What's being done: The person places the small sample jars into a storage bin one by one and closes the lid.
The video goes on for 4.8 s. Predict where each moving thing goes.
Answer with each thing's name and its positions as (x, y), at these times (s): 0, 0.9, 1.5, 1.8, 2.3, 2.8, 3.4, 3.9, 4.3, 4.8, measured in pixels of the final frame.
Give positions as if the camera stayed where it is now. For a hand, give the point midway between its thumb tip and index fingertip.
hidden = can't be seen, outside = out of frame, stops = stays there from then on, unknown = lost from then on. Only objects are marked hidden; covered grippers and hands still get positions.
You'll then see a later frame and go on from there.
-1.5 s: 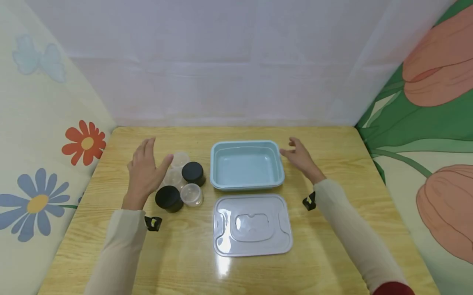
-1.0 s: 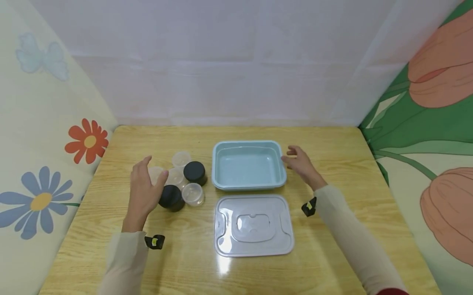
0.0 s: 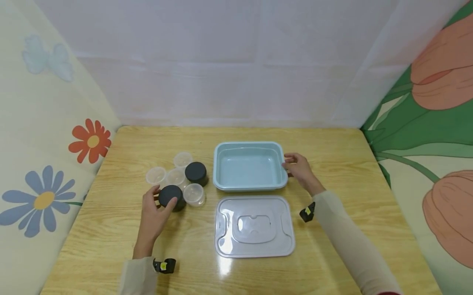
black round jar: (172, 197) (172, 197) (170, 195) (167, 193) (166, 187) (173, 174) (190, 163) (210, 156) (225, 151) (246, 148)
left hand: (159, 191) (162, 196) (160, 194) (158, 192) (157, 186) (165, 173) (184, 160) (203, 153) (219, 148) (239, 144)

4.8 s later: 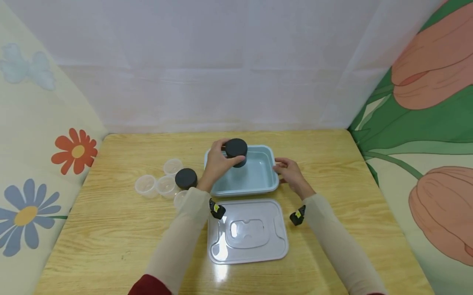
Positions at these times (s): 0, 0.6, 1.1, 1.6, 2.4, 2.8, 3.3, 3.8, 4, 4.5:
black round jar: (236, 152) (250, 155) (256, 158) (258, 159) stops
left hand: (230, 148) (242, 153) (248, 157) (251, 158) (244, 158) (232, 154) (215, 152) (197, 159) (189, 166) (175, 181)

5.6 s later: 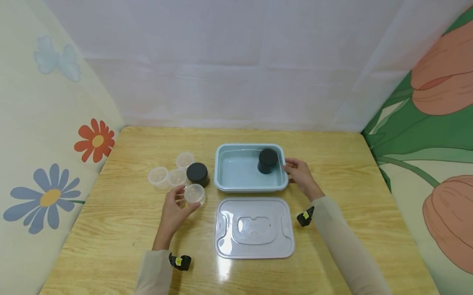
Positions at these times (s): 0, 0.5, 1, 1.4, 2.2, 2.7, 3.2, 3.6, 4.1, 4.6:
small clear plastic jar: (195, 195) (194, 195) (195, 194) (194, 191) (200, 177) (213, 168) (233, 163) (251, 166) (260, 170) (266, 172)
left hand: (184, 194) (187, 193) (188, 192) (187, 189) (195, 175) (208, 166) (228, 161) (245, 164) (254, 170) (260, 172)

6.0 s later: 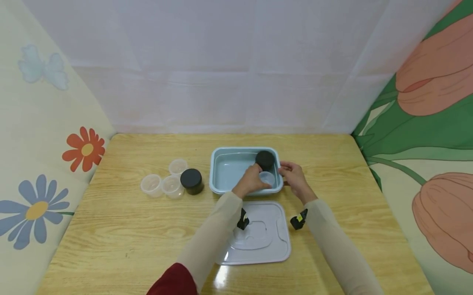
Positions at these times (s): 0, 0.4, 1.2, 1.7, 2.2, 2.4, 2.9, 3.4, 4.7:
left hand: (259, 180) (259, 180) (247, 169) (233, 164) (213, 166) (206, 167) (190, 169) (185, 173) (191, 176)

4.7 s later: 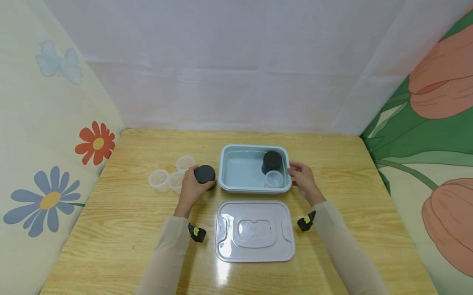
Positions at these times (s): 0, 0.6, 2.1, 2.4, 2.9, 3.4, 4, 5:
black round jar: (205, 176) (202, 171) (221, 148) (233, 148) (245, 151) (250, 156) (254, 159) (254, 160)
left hand: (197, 173) (194, 168) (214, 144) (225, 144) (238, 148) (243, 154) (247, 157) (245, 158)

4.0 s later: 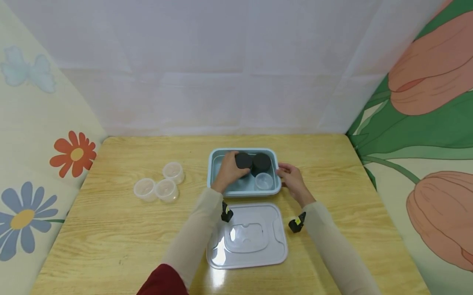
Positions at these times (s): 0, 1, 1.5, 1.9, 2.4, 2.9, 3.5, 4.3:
left hand: (236, 160) (234, 161) (221, 157) (204, 157) (178, 163) (161, 176) (157, 182) (167, 184)

